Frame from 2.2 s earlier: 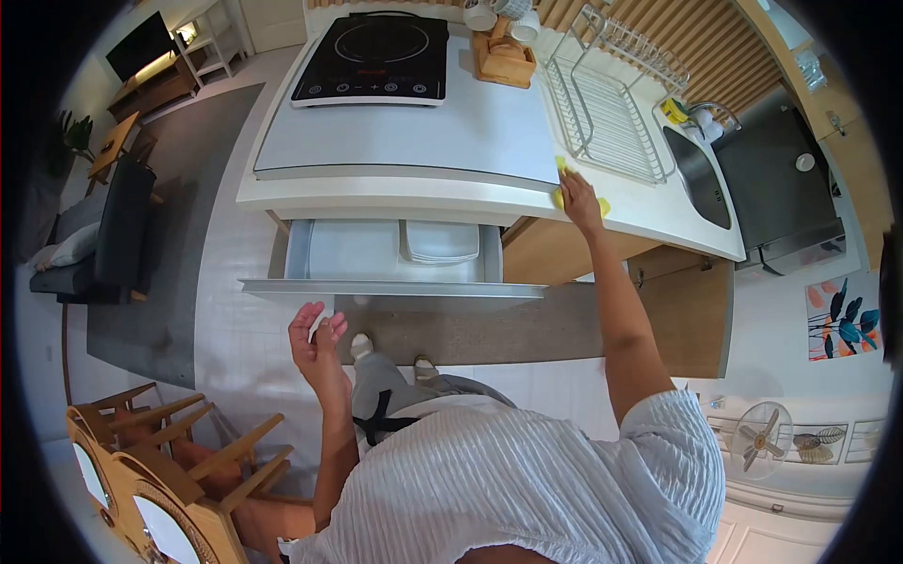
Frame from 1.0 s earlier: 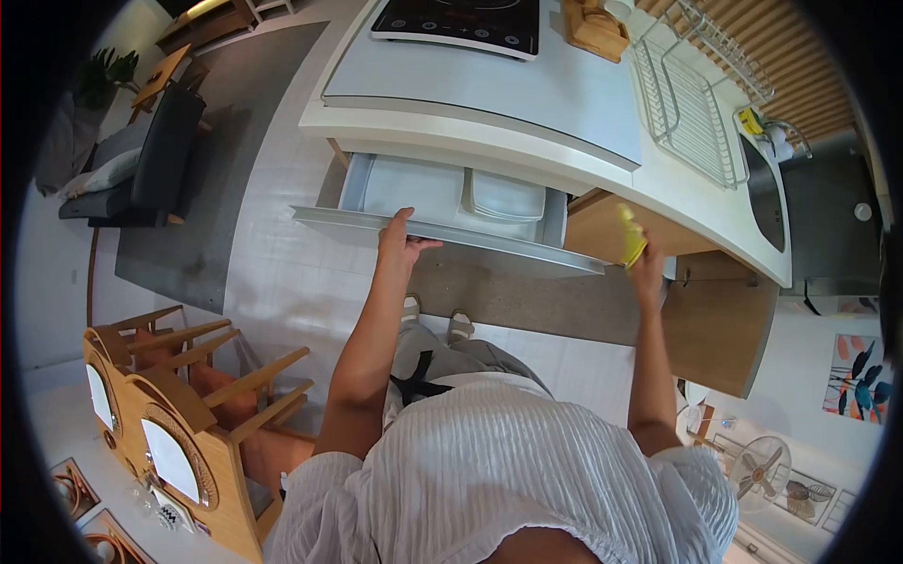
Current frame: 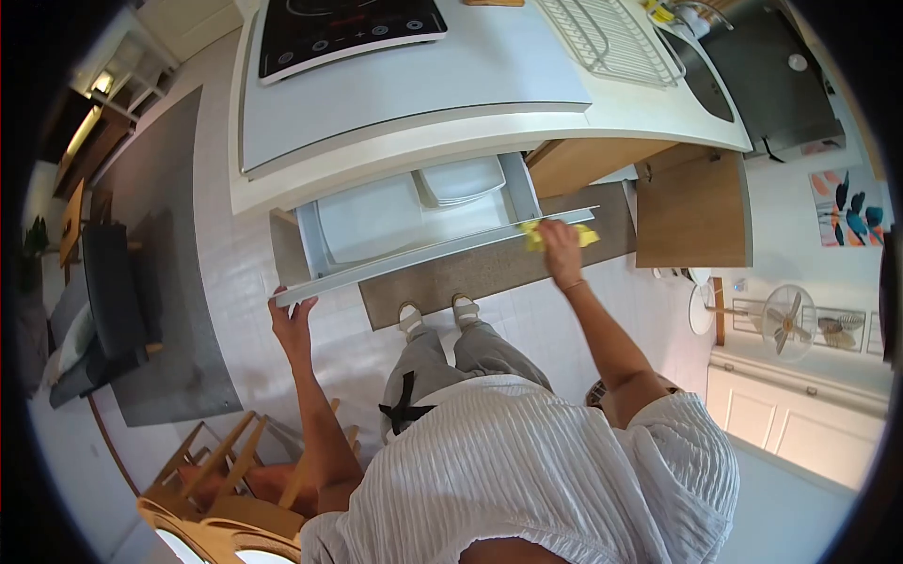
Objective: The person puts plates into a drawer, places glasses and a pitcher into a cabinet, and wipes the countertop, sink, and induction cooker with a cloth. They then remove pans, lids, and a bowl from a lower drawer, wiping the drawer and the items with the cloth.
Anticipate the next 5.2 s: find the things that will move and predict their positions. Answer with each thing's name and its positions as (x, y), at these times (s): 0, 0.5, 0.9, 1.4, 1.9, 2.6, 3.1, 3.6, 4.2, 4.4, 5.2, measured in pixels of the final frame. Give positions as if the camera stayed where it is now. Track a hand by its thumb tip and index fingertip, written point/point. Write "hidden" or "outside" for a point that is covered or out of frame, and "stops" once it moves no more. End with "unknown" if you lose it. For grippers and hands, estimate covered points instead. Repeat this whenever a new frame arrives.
yellow cleaning cloth: (553, 235) (566, 233) (555, 192) (547, 181) (368, 176) (423, 218) (445, 212) (546, 220) (407, 230) (364, 246) (491, 227)
gray plate drawer: (422, 226) (422, 223) (418, 203) (414, 187) (422, 183) (391, 192) (393, 151) stops
left hand: (310, 295)/(281, 283) (298, 287)/(287, 276) (290, 244)/(281, 238) (288, 226)/(280, 220) (347, 200)/(354, 190) (348, 197)/(356, 187) (416, 216)/(418, 201) (442, 215)/(438, 200) (455, 204)/(440, 207) (455, 206)/(441, 209) (453, 217)/(440, 221)
right hand: (546, 238)/(537, 223) (561, 214)/(571, 196) (549, 174)/(564, 166) (547, 159)/(564, 160) (347, 183)/(333, 153) (417, 225)/(407, 213) (440, 217)/(428, 207) (546, 211)/(543, 202) (383, 235)/(376, 227) (338, 255)/(333, 250) (490, 221)/(487, 214)

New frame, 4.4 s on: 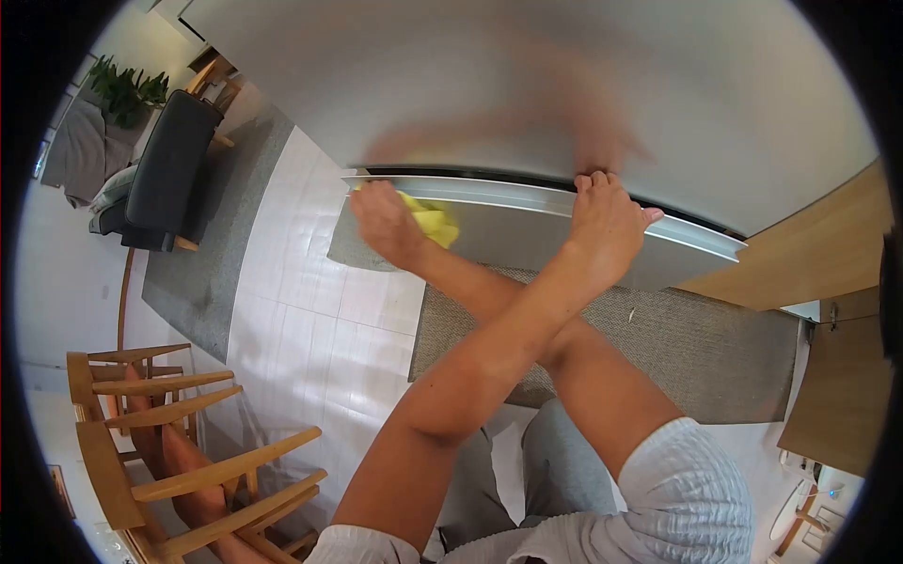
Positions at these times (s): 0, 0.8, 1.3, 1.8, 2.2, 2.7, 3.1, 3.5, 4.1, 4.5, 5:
yellow cleaning cloth: (427, 221) (695, 302) (717, 355) (696, 446) (686, 472) (648, 387) (592, 386) (632, 421) outside outside (666, 468)
gray cookware drawer: (543, 214) (570, 228) (552, 268) (548, 330) (540, 375) (530, 351) stops
cream frying pan with wooden handle: hidden (497, 272) (497, 272) (497, 272) (497, 272) (497, 272) (463, 259) (431, 288) (643, 563) (719, 548) (727, 405)
left hand: (657, 211)/(619, 212) (650, 229)/(612, 231) (596, 318)/(599, 283) (576, 428)/(577, 411) (558, 456)/(569, 445) (557, 450)/(565, 441) (561, 451)/(563, 442) (560, 451)/(564, 444) (561, 455)/(564, 447) (566, 464)/(570, 451) (586, 468)/(581, 455)
right hand: (367, 214)/(361, 198) (698, 289)/(704, 268) (717, 342)/(732, 326) (685, 438)/(702, 426) (677, 465)/(692, 451) (600, 348)/(603, 339) (559, 353)/(563, 333) (609, 386)/(592, 364) outside outside (706, 459)/(703, 457)

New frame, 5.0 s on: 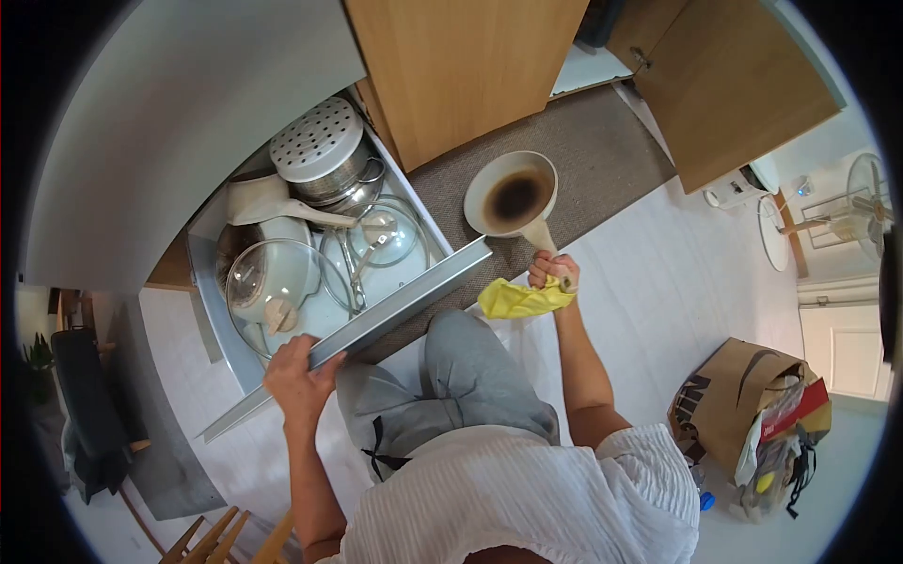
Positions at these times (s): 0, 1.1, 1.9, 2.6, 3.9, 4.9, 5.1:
cream frying pan with wooden handle: (512, 195) (496, 211) stops
large glass lid with wooden knob: (286, 299) (286, 299) (273, 322) (272, 293) (505, 206) (493, 217) (490, 219)
left hand: (342, 352)/(314, 343) (346, 365)/(328, 350) (251, 359)/(250, 350) (194, 342)/(191, 334) (274, 283)/(269, 282) (284, 247)/(284, 248) (274, 262)/(272, 265)

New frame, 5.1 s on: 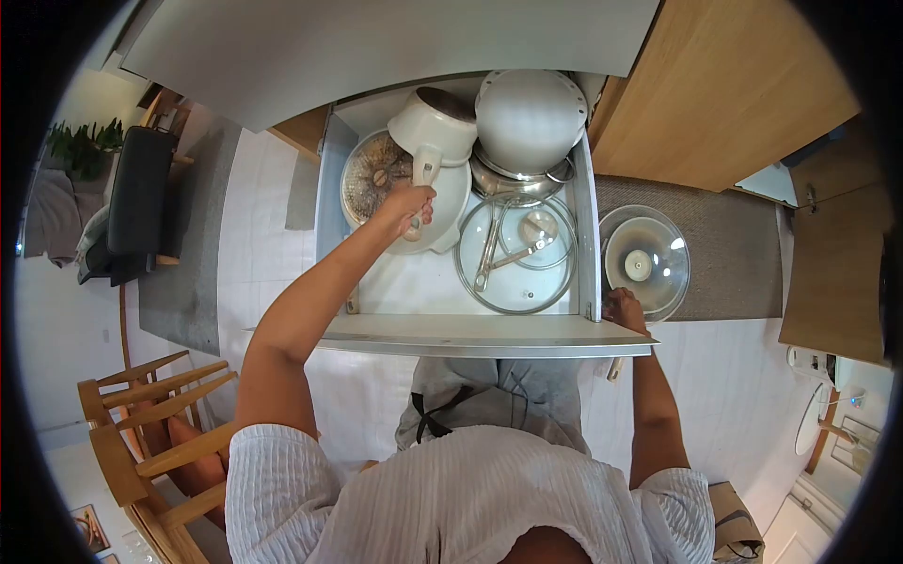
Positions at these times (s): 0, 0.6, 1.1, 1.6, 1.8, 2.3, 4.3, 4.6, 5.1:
small cream saucepan: (433, 127) (424, 143) (773, 344) (693, 352) (676, 355) stops
cream bowl-shaped pan: (402, 193) (402, 193) (402, 193) (402, 193) (402, 193) (404, 188) (781, 506) (792, 396) (735, 300)
left hand: (435, 191)/(431, 192) (374, 255)/(359, 263) (612, 465)/(624, 444) (548, 322)/(554, 306) (418, 197)/(418, 201) (425, 249)/(427, 245) (723, 469)/(734, 458) (651, 463)/(667, 437) (492, 325)/(492, 299)
right hand: (608, 307)/(612, 292) (712, 263)/(708, 257) (654, 447)/(652, 401) (648, 384)/(656, 388) (632, 372)/(639, 378) (628, 366)/(631, 374) unknown

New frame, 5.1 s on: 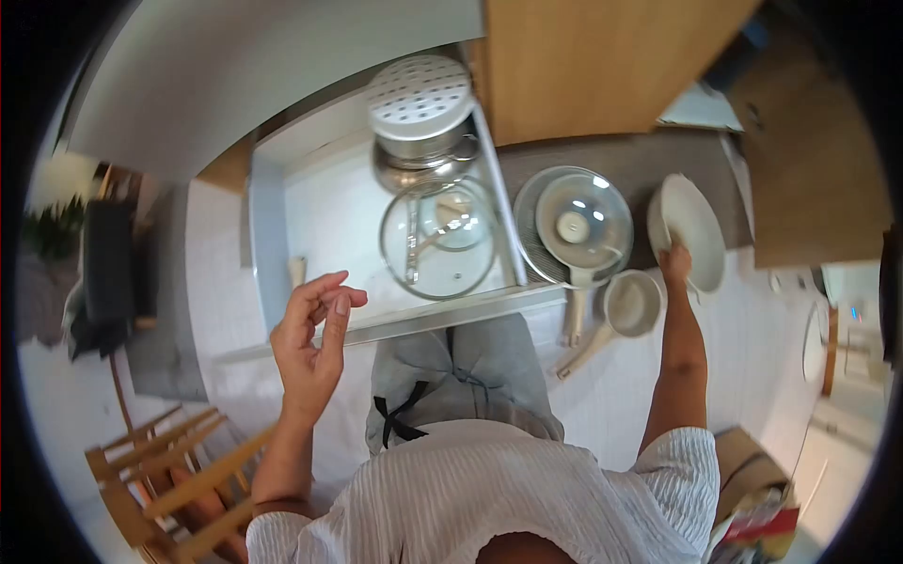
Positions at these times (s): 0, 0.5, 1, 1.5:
glass lid with metal handle: (439, 238) (439, 238) (433, 240) (313, 225)
left hand: (343, 295)/(341, 271) (369, 235)/(374, 228) (444, 232)/(440, 239) (278, 194)/(289, 212)
right hand: (660, 246)/(672, 236) (649, 269)/(652, 261) unknown

